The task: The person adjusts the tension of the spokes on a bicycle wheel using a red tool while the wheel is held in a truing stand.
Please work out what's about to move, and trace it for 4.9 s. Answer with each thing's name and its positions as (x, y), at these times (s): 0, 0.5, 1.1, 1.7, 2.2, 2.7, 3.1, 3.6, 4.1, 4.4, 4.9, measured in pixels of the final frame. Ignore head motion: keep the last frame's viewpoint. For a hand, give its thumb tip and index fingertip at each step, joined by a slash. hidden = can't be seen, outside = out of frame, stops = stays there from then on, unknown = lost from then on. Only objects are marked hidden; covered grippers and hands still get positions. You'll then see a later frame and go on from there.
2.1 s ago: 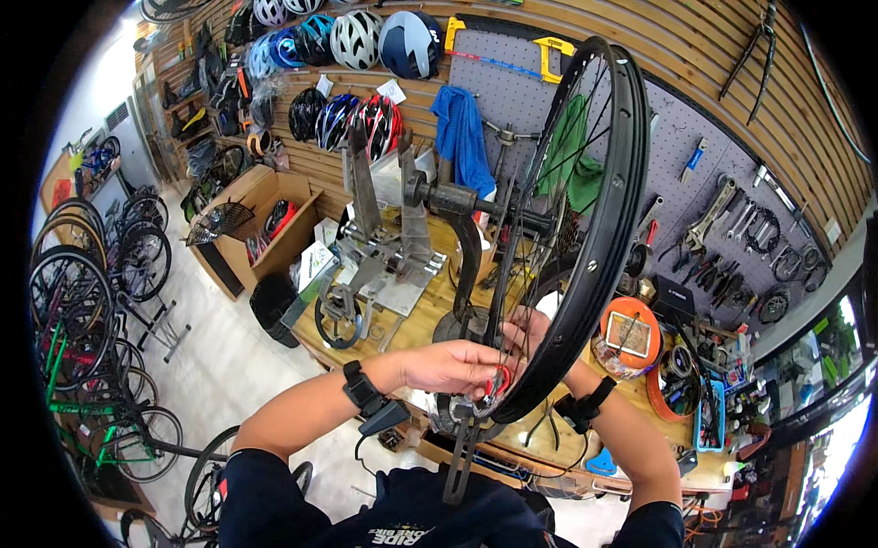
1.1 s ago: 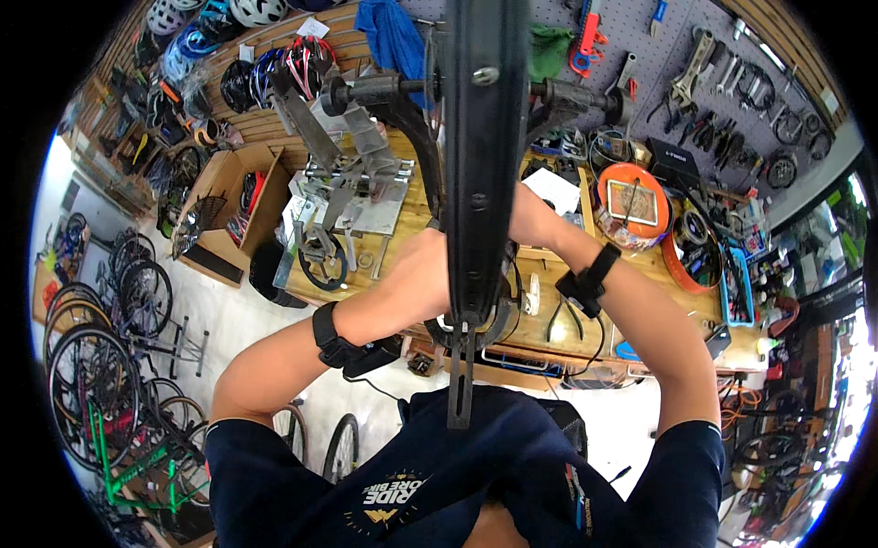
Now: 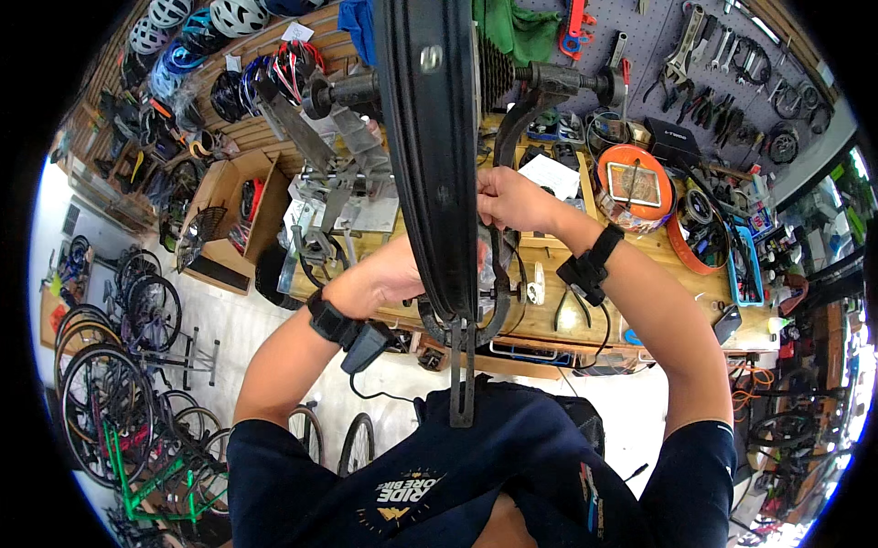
black bicycle wheel: (439, 144) (399, 141) (403, 124) (408, 127) (394, 125) (395, 128) (387, 131) (393, 137) (406, 129) (416, 120) (413, 124)
left hand: (474, 254)/(483, 252) (481, 261)/(465, 260) (458, 224)/(462, 210) (459, 226)/(462, 210) (452, 226)/(455, 211) (460, 228)/(460, 216) (458, 227)/(460, 214) (457, 227)/(458, 209) (452, 221)/(458, 208) (438, 201)/(458, 207) (453, 201)/(455, 201)
right hand: (465, 202)/(478, 207) (480, 248)/(475, 256) (475, 243)/(469, 242) (477, 250)/(474, 249) (472, 244)/(468, 234) (487, 260)/(474, 250) (472, 260)/(465, 257) (453, 261)/(458, 254) (451, 275)/(476, 261) (440, 274)/(460, 264) (439, 274)/(435, 266)

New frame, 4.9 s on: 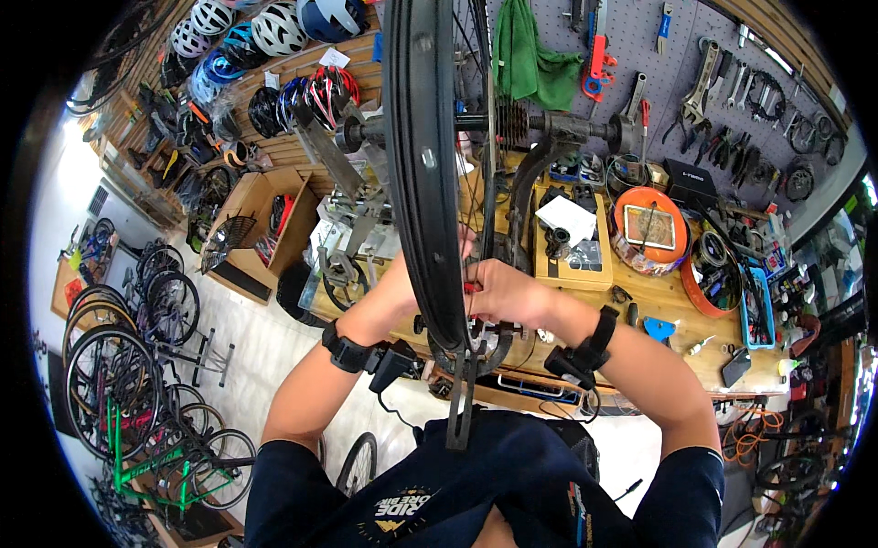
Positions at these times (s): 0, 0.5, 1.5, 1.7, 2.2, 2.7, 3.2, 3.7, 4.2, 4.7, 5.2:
red spoke wrench: (471, 288) (474, 287) (502, 263) (500, 282) (485, 290) (480, 292) (474, 299) (479, 293) (475, 294) (477, 302) (478, 291)
black bicycle wheel: (439, 164) (434, 168) (427, 176) (424, 177) (420, 177) (427, 171) (433, 172) (439, 164) (434, 166) (439, 165) (435, 174)
left hand: (470, 239)/(474, 239) (441, 204)/(474, 220) (477, 229)/(477, 232) (477, 230)/(477, 233) (478, 233)/(477, 231) (478, 225)/(479, 226) (479, 235)/(478, 230) (477, 238)/(482, 234) (497, 299)/(474, 307) (473, 289)/(498, 283) (499, 294)/(480, 277)
right hand: (453, 305)/(450, 297) (450, 300)/(471, 295) (483, 274)/(505, 276) (486, 283)/(487, 286) (462, 297)/(477, 309) (463, 304)/(468, 318) (462, 299)/(469, 321) (467, 309)/(476, 322) (492, 322)/(498, 301) (473, 237)/(479, 241) (476, 239)/(485, 240)

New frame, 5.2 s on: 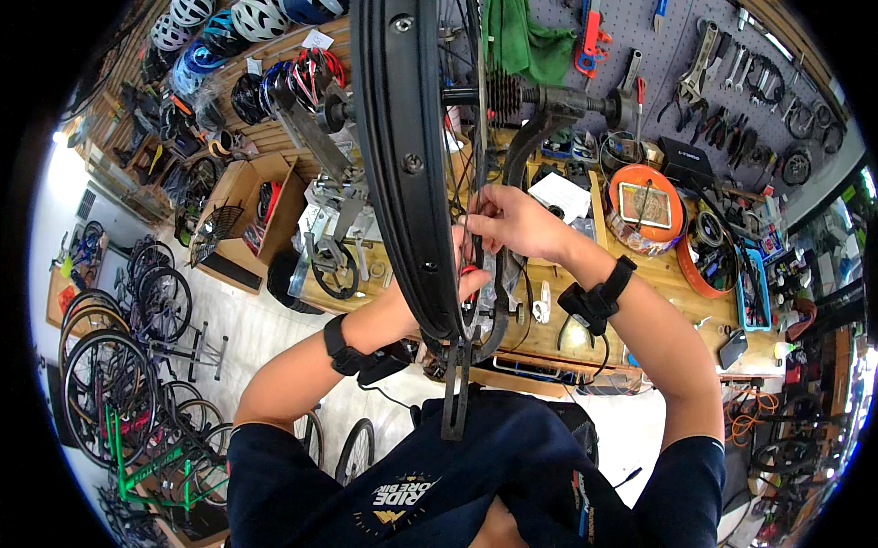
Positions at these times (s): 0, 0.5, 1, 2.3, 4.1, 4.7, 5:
black bicycle wheel: (418, 153) (406, 161) (409, 165) (413, 154) (400, 166) (399, 155) (399, 152)
left hand: (491, 278)/(469, 261) (470, 281)/(486, 283) (494, 282)/(456, 292) (491, 282)/(460, 290) (483, 283)/(467, 292) (478, 281)/(458, 289) (468, 292)/(458, 298)
right hand: (464, 220)/(474, 221) (463, 217)/(472, 224) (462, 219)/(474, 221) (462, 218)/(472, 221) (456, 214)/(477, 229) (456, 217)/(478, 227) (477, 264)/(472, 280)

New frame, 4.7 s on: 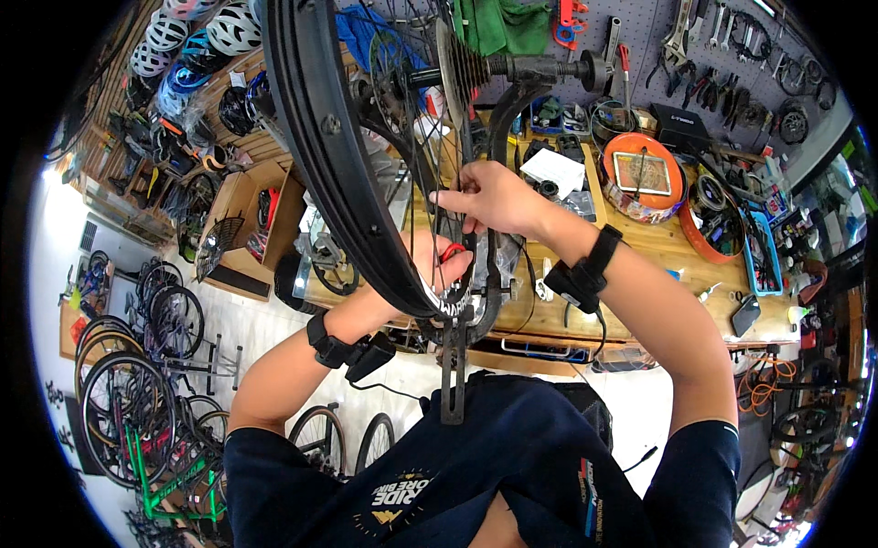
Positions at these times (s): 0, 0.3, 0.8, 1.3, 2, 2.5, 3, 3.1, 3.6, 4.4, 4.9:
red spoke wrench: (451, 255) (465, 265) (464, 271) (480, 264) (471, 257) (456, 266) (461, 255) (457, 262) (453, 263) (440, 268) (450, 258)
black bicycle wheel: (377, 144) (376, 142) (376, 143) (372, 143) (370, 138) (362, 133) (366, 132) (364, 132) (362, 135) (388, 110) (428, 91)
left hand: (468, 262)/(450, 271) (457, 272)/(449, 280) (405, 171)/(438, 175) (450, 203)/(454, 218) (451, 210)/(458, 213) (442, 219)/(460, 228) (436, 219)/(458, 220) (433, 220)/(457, 221) (433, 219)/(460, 220) (429, 218)/(458, 228) (442, 217)/(467, 225)
right hand: (440, 199)/(465, 207) (465, 243)/(462, 261) (470, 269)/(474, 268) (486, 256)/(474, 251) (480, 251)/(469, 239) (464, 260)/(454, 246) (470, 251)/(459, 240) (471, 251)/(458, 241) (464, 257)/(455, 245) (452, 259)/(431, 255) (462, 251)/(437, 255)

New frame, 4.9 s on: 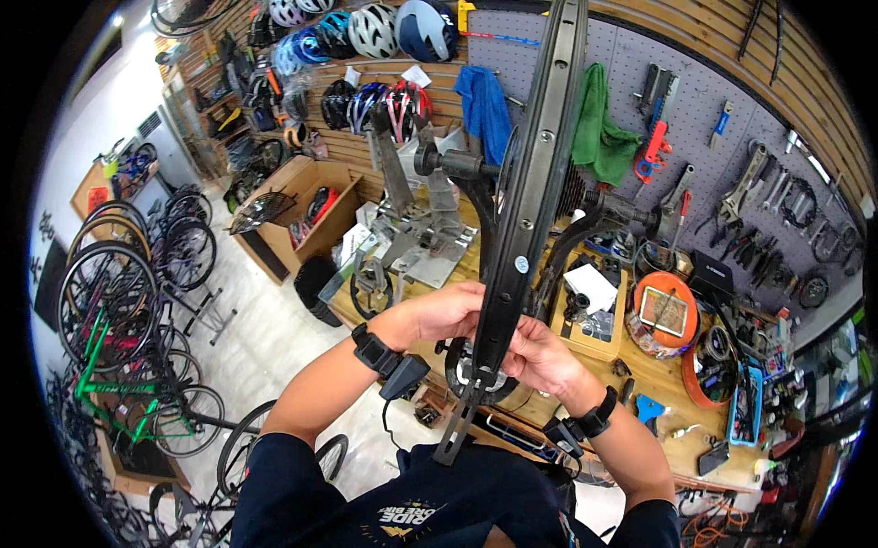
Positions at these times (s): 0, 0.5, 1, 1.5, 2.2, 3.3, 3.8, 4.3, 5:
red spoke wrench: (495, 330) (503, 326) (506, 331) (505, 340) (524, 336) (507, 328) (498, 330) (483, 334) (498, 342)
black bicycle wheel: (532, 192) (575, 196) (588, 200) (582, 212) (582, 210) (581, 193) (515, 180) (500, 172) (518, 181)
left hand: (501, 295)/(516, 308) (511, 287)/(509, 313) (521, 293)/(513, 309) (523, 293)/(516, 311) (527, 291)/(515, 311) (513, 288)/(509, 313) (499, 282)/(504, 300) (489, 278)/(495, 299) (507, 289)/(500, 302)
right hand: (510, 328)/(487, 323) (484, 334)/(490, 325) (488, 335)/(503, 345) (506, 328)/(499, 328) (526, 325)/(530, 324) (487, 336)/(499, 318) (482, 339)/(478, 330) (485, 333)/(474, 335) (499, 334)/(482, 336)

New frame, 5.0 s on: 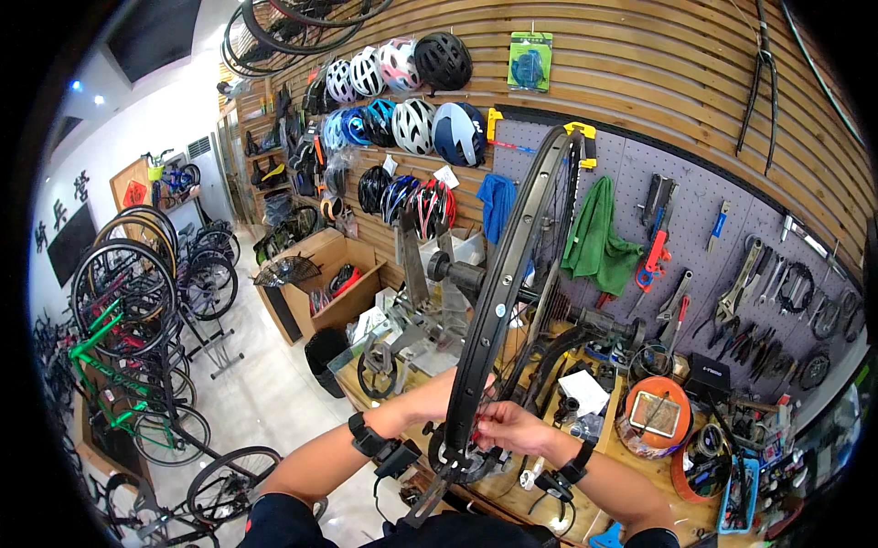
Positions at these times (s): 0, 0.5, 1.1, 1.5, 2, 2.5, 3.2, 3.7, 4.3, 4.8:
black bicycle wheel: (513, 295) (515, 294) (506, 294) (510, 294) (524, 297) (527, 297) (531, 297) (518, 299) (486, 322) (479, 320)
left hand: (491, 386)/(485, 397) (488, 387)/(494, 400) (485, 384)/(492, 393) (489, 383)/(494, 394) (494, 384)/(497, 396) (494, 385)/(497, 395) (493, 381)/(501, 390) (495, 386)/(500, 384) (484, 377)/(490, 381) (484, 379)/(490, 380)
right hand: (481, 423)/(466, 424) (462, 422)/(474, 415) (465, 423)/(463, 417) (483, 429)/(470, 426) (484, 431)/(472, 424) (466, 422)/(472, 409) (472, 430)/(468, 425) (466, 420)/(472, 409) stops

